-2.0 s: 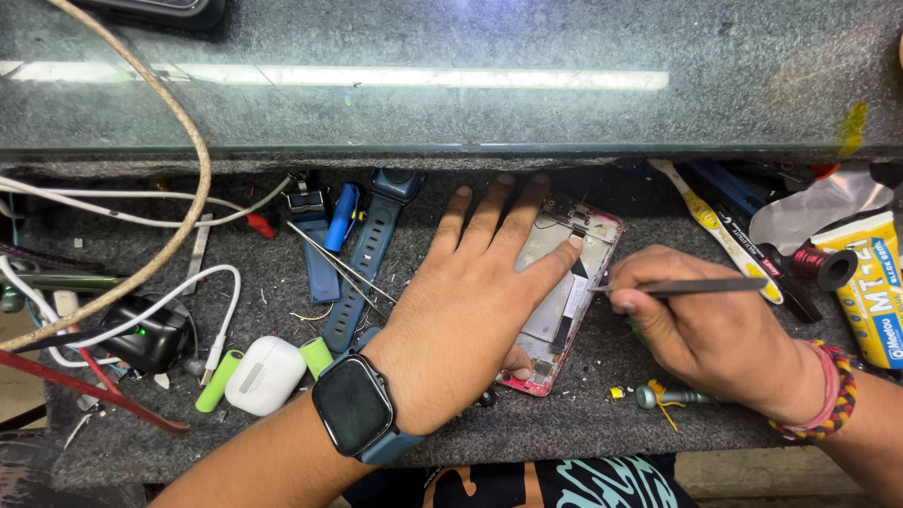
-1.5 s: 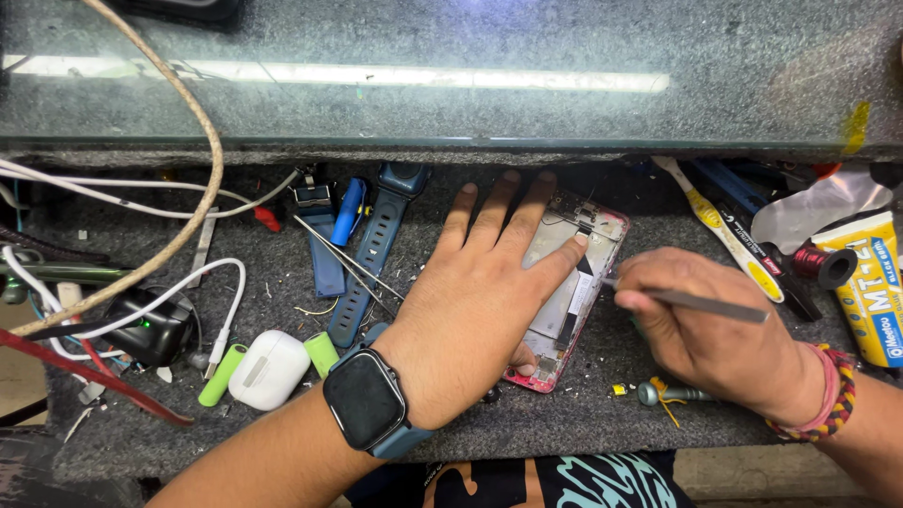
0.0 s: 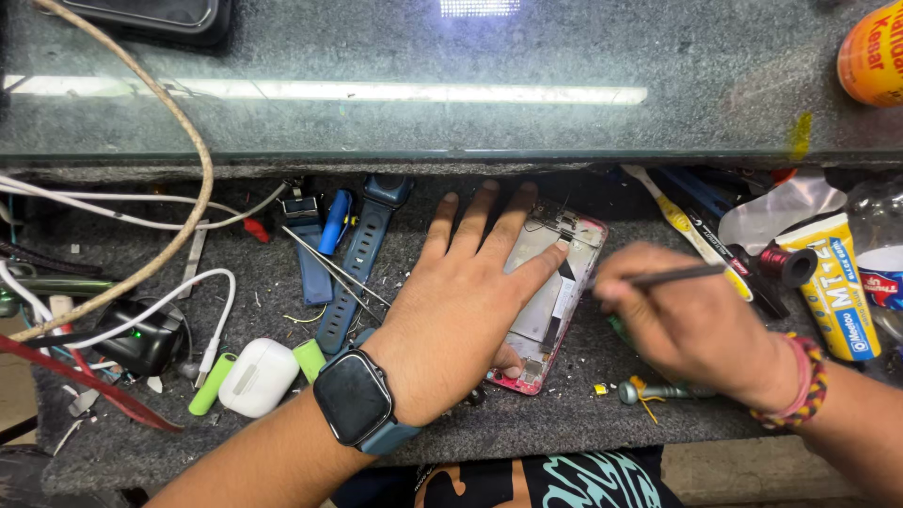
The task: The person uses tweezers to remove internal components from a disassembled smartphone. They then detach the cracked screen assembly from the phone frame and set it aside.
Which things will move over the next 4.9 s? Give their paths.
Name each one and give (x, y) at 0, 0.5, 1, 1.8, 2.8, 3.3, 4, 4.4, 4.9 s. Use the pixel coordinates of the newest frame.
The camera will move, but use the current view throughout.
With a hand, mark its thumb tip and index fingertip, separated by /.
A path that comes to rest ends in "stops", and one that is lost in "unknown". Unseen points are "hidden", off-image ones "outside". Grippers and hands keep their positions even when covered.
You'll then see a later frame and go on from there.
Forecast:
metal tweezers: (657, 278) (685, 236) (680, 240) (652, 289) (650, 297) (652, 299) (750, 199) (790, 178) (723, 259)
left hand: (511, 365)/(571, 236) (511, 364)/(574, 240) (512, 363)/(570, 239) (510, 362)/(571, 237) (520, 365)/(575, 239) (514, 366)/(575, 241) (514, 366)/(574, 239) (534, 341)/(557, 229) (551, 324)/(574, 226)
right hand: (607, 290)/(612, 287) (632, 252)/(629, 255) (628, 258)/(622, 261) (601, 291)/(609, 285) (598, 299)/(610, 291) (602, 305)/(611, 299) (688, 219)/(678, 221) (725, 204)/(712, 199) (650, 251)/(683, 243)

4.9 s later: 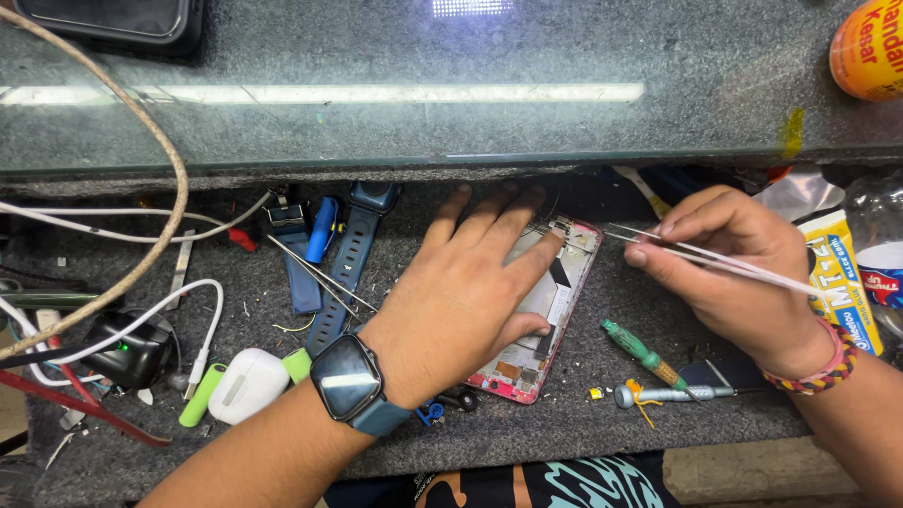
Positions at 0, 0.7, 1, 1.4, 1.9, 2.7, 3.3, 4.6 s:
metal tweezers: (713, 261) (690, 283) (689, 283) (687, 281) (686, 286) (676, 285) (663, 293) (693, 300)
left hand: (541, 332)/(561, 231) (548, 333)/(550, 209) (545, 332)/(545, 211) (546, 331)/(547, 211) (543, 333)/(542, 213) (543, 332)/(546, 213) (546, 330)/(545, 213) (566, 305)/(580, 238)
right hand: (639, 255)/(672, 246) (617, 251)/(651, 257) (617, 249)/(650, 257) (616, 246)/(646, 253) (617, 251)/(645, 257) (607, 262)/(632, 260) (605, 257)/(635, 264) (621, 290)/(635, 279)

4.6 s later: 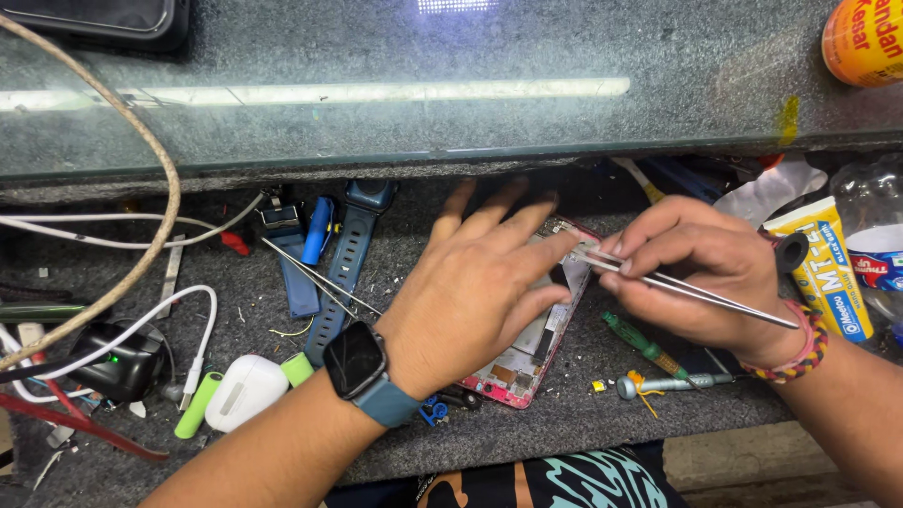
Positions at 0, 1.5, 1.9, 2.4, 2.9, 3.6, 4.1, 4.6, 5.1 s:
metal tweezers: (687, 291) (666, 278) (663, 279) (646, 289) (631, 288) (646, 294) (631, 287) (624, 273) (716, 245)
left hand: (563, 299)/(575, 233) (531, 253)/(536, 217) (533, 253)/(535, 217) (530, 253)/(537, 217) (529, 253)/(535, 217) (533, 253)/(538, 214) (532, 252)/(534, 212) (533, 254)/(532, 215) (517, 246)/(513, 204)
right hand: (616, 283)/(630, 272) (603, 256)/(640, 267) (601, 259)/(639, 267) (590, 270)/(614, 273) (587, 270)/(596, 273) (583, 262)/(613, 273) (576, 262)/(596, 266) (566, 259)/(581, 254) (621, 238)/(650, 238)

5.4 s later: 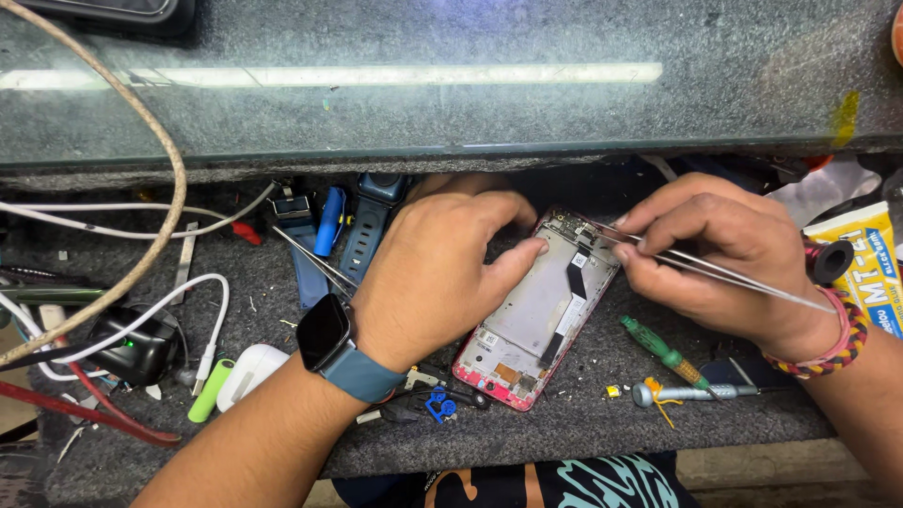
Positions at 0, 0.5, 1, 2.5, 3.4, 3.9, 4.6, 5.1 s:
metal tweezers: (710, 270) (650, 327) (555, 386) (587, 313) (592, 286) (558, 265) (551, 251) (538, 259)
red disassembled smartphone frame: (539, 308) (524, 305) (515, 308) (514, 308) (507, 310) (496, 312) (499, 312) (493, 319)
left hand: (539, 250)/(525, 224) (477, 293)/(472, 269) (474, 302)/(463, 266) (467, 297)/(482, 267) (486, 278)/(484, 252) (485, 281)/(511, 236) (475, 280)/(510, 245) (474, 282)/(490, 260)
right hand: (625, 256)/(648, 249) (589, 339)/(596, 327) (518, 399)/(525, 391) (531, 319)/(561, 322) (538, 312)/(541, 295) (517, 280)/(516, 279) (517, 275)/(523, 270) (503, 290)/(509, 290)

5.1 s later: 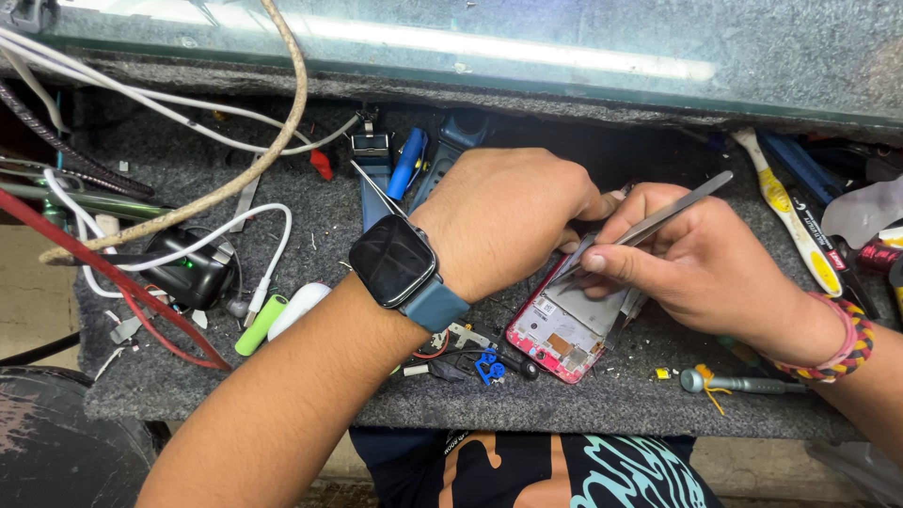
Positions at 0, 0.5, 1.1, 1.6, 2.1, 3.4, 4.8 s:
metal tweezers: (642, 230) (644, 229) (648, 226) (720, 228) (737, 215) (751, 214) (748, 223)
red disassembled smartphone frame: (593, 284) (596, 282) (595, 281) (607, 272) stops
left hand: (578, 243)/(597, 222) (583, 245)/(604, 218) (583, 243)/(601, 219) (584, 235)/(629, 183) (590, 234)/(621, 188) (604, 218)/(611, 205) (600, 218)/(605, 209)
right hand: (598, 257)/(602, 259) (602, 254)/(608, 257) (599, 254)/(602, 255) (660, 252)/(669, 244) (674, 241)/(693, 214) (684, 227)/(708, 222) (670, 229)/(709, 226)

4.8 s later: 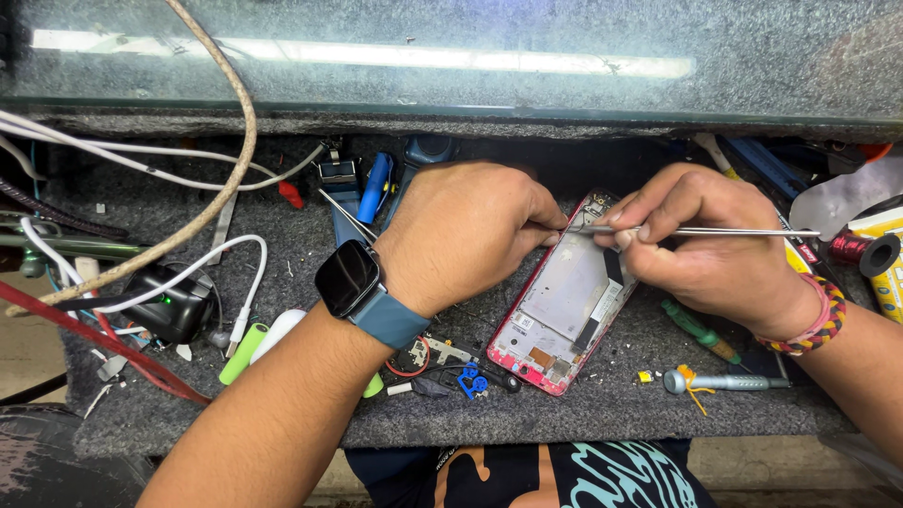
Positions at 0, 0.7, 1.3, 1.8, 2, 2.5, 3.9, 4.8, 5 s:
metal tweezers: (691, 231) (701, 235) (695, 208) (692, 208) (685, 213) (679, 225) (732, 227) (713, 243) (716, 238)
left hand: (552, 236)/(557, 226) (554, 213)/(562, 203) (556, 216)/(567, 204) (561, 219)/(569, 208) (559, 217)/(569, 210) (560, 217)/(569, 207) (598, 242)/(577, 213) (591, 241)/(579, 223) (594, 239)/(582, 219)
right hand: (622, 241)/(655, 236) (626, 243)/(657, 244) (629, 228)/(654, 226) (626, 234)/(653, 210) (622, 237)/(646, 218) (615, 254)/(645, 234) (651, 218)/(691, 216) (638, 231)/(678, 229) (642, 227)/(677, 226)

